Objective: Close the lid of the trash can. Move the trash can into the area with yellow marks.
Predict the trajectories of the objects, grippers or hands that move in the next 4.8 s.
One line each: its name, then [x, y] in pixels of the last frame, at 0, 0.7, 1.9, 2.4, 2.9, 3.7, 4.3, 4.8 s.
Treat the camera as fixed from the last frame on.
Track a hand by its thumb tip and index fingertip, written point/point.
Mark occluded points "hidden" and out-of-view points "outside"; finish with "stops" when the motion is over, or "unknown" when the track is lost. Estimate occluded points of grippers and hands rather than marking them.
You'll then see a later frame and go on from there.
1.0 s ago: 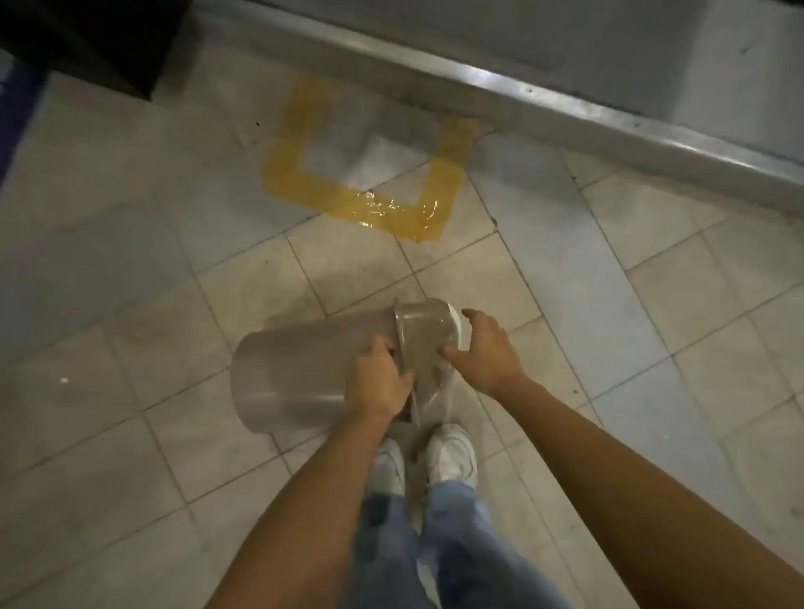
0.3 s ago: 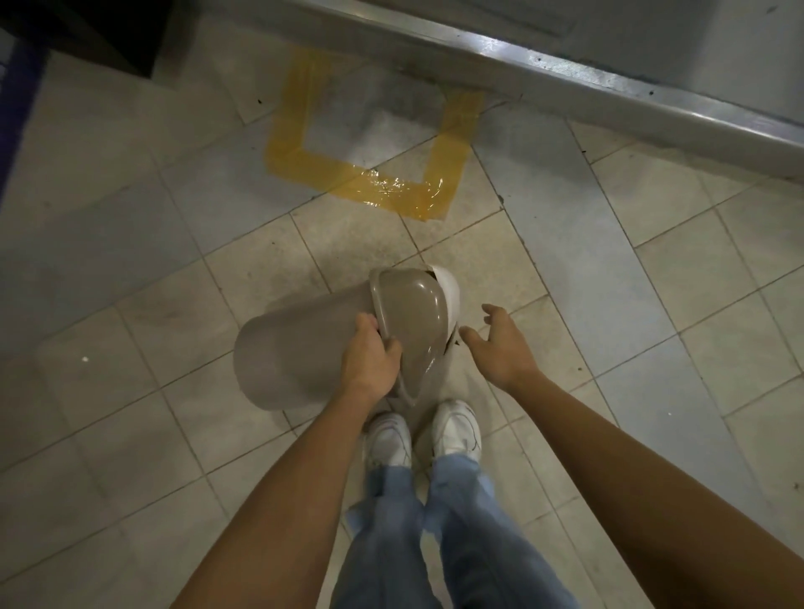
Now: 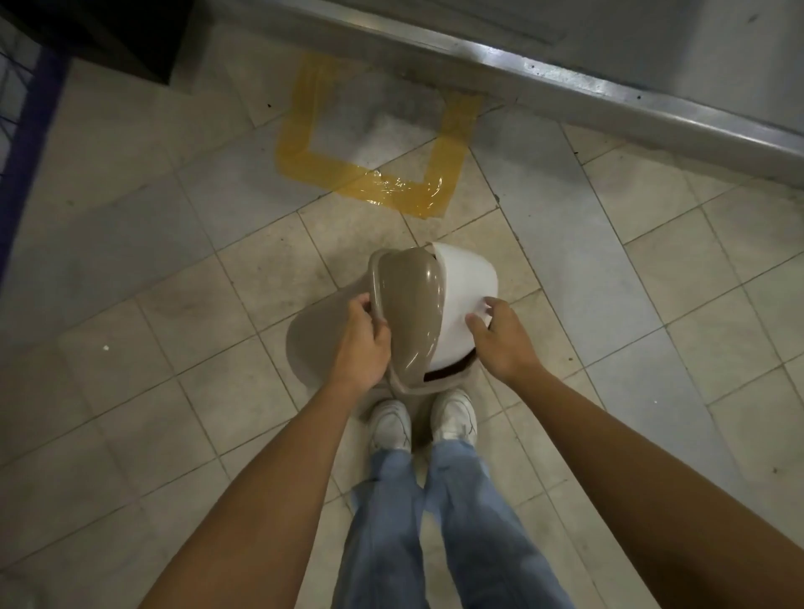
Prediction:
beige trash can with white swing lid: [400, 325] [430, 323] [408, 328] [409, 325] [399, 304] [391, 270] [374, 241] [363, 239]
left hand: [385, 314]/[379, 295] [355, 316]/[356, 297] [340, 346]/[329, 317] [334, 341]/[327, 310] [324, 319]/[319, 290] [312, 281]/[310, 251] [296, 254]/[297, 224] [310, 265]/[292, 216]
right hand: [469, 315]/[485, 298] [513, 294]/[486, 306] [487, 333]/[482, 311] [486, 332]/[483, 300] [478, 315]/[474, 283] [467, 279]/[465, 248] [449, 244]/[442, 218] [432, 247]/[434, 207]

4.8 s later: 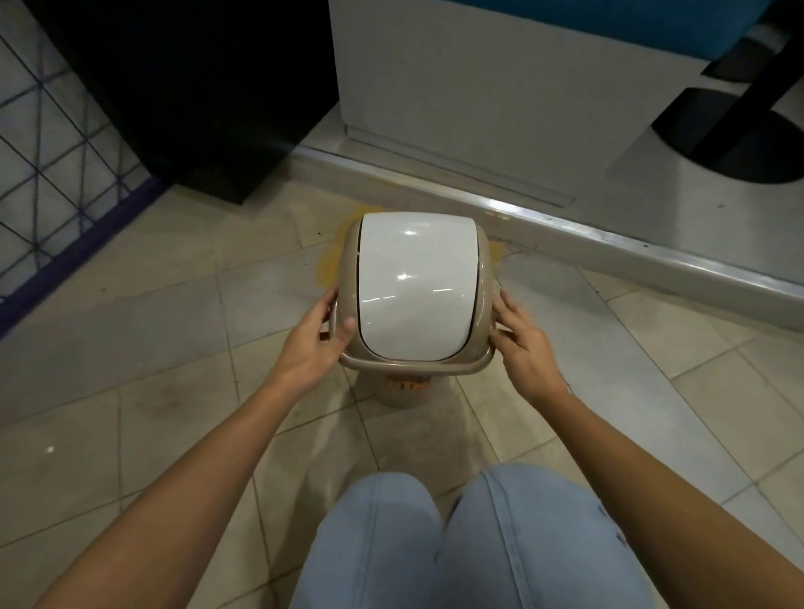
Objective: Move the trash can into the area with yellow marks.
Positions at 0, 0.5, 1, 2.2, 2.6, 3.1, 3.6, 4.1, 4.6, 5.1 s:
beige trash can with white swing lid: [415, 305] [407, 293] [403, 263] [409, 209] [413, 199] [421, 180] [426, 181] [427, 175] [429, 165] [429, 163]
left hand: [361, 308]/[341, 279] [394, 345]/[344, 270] [385, 309]/[343, 241] [385, 251]/[353, 195] [391, 235]/[361, 177] [398, 202]/[375, 159] [364, 169]/[376, 182] [365, 155]/[375, 163] [368, 145]/[378, 155] [367, 149]/[373, 154]
right hand: [487, 323]/[488, 286] [422, 349]/[473, 272] [414, 312]/[460, 246] [411, 252]/[459, 203] [415, 240]/[465, 196] [419, 216]/[476, 179] [486, 183]/[489, 192] [489, 180]/[483, 188] [489, 170]/[482, 180] [488, 172]/[483, 180]

